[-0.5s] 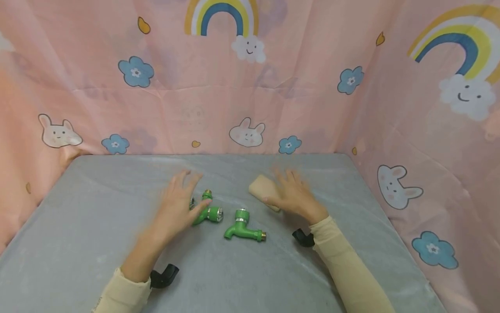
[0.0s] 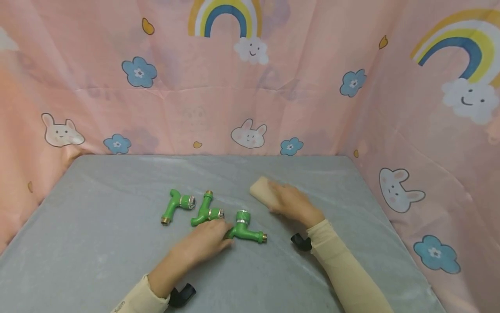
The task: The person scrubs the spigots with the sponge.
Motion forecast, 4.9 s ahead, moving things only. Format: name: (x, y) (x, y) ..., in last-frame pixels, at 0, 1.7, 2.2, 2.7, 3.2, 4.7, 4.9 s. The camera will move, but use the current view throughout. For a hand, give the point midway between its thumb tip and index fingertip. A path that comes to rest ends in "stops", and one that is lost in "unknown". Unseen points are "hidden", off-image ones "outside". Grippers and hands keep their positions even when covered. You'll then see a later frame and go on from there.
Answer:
beige sponge: (265, 193) hidden (263, 171) (251, 181) (246, 176) (257, 176) (258, 167)
green spigot: (244, 230) (225, 195) (220, 191) (224, 193) (222, 189) (209, 179) (204, 176)
left hand: (240, 239) (227, 196) (224, 195) (227, 196) (219, 189) (205, 182) (204, 180)

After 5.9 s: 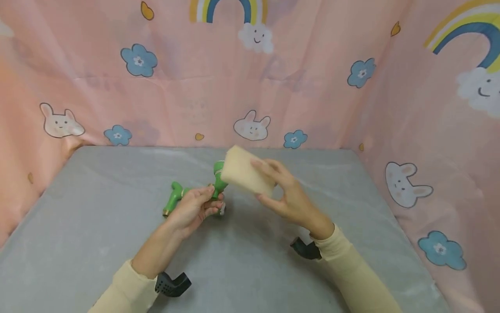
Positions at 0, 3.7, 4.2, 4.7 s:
beige sponge: (248, 171) hidden (253, 173) (266, 162)
green spigot: (220, 182) (220, 196) (216, 188) (220, 181)
left hand: (227, 190) (224, 183) (222, 183) (227, 179)

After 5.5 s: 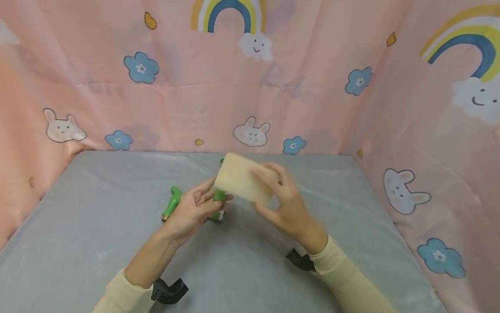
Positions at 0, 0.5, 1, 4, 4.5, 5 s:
beige sponge: (245, 179) (252, 174) (259, 169) (252, 173) (250, 177) (249, 181)

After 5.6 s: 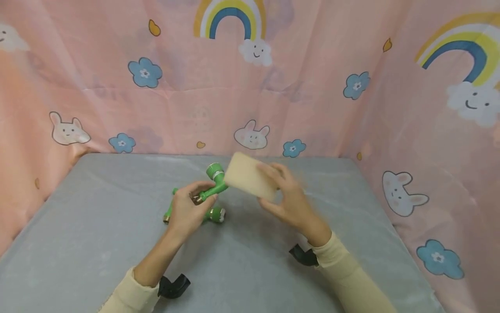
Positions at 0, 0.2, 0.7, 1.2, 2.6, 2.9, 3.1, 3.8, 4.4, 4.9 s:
beige sponge: (252, 176) (262, 172) (253, 172) (253, 173) (254, 175) (242, 185) (247, 178) (259, 169) (249, 175) (270, 164)
green spigot: (218, 185) (218, 184) (221, 187) (222, 188) (218, 189) (210, 193) (215, 197) (221, 193) (221, 194) (223, 199)
left hand: (225, 190) (222, 189) (225, 189) (226, 192) (221, 184) (212, 180) (217, 181) (231, 190) stops
right hand: (268, 180) (272, 177) (268, 177) (271, 176) (266, 180) (258, 187) (260, 184) (267, 176) (266, 179) (278, 171)

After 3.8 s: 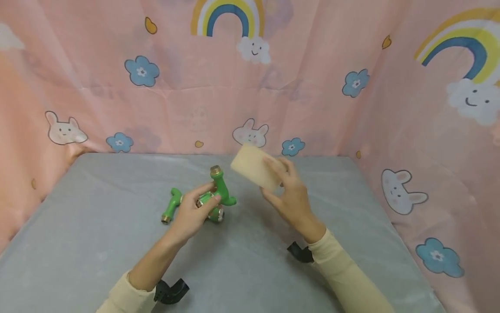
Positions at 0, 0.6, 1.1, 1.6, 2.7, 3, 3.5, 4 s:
beige sponge: (257, 168) (247, 174) (268, 163) (268, 162) (270, 162) (268, 163) (265, 166) (263, 168)
green spigot: (220, 193) (220, 194) (221, 199) (241, 211) (244, 228) stops
green spigot: (214, 216) (214, 216) (214, 216) (214, 216) (214, 216) (214, 216) (205, 210) (206, 208)
left hand: (230, 189) (226, 190) (227, 191) (239, 207) (238, 214) (221, 200) (211, 211) (208, 213)
right hand: (266, 175) (265, 178) (277, 170) (281, 167) (281, 167) (280, 168) (276, 171) (275, 173)

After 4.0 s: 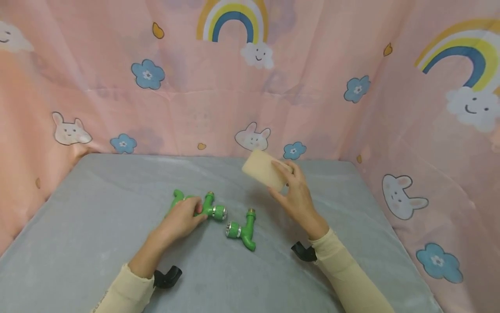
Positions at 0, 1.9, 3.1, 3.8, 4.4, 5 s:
beige sponge: (266, 170) hidden (252, 179) (259, 168) (253, 179) (253, 177)
green spigot: (210, 209) (213, 194) (212, 177) (223, 182) (219, 183) (229, 191)
left hand: (210, 214) (221, 190) (209, 180) (216, 186) (223, 192) (229, 198)

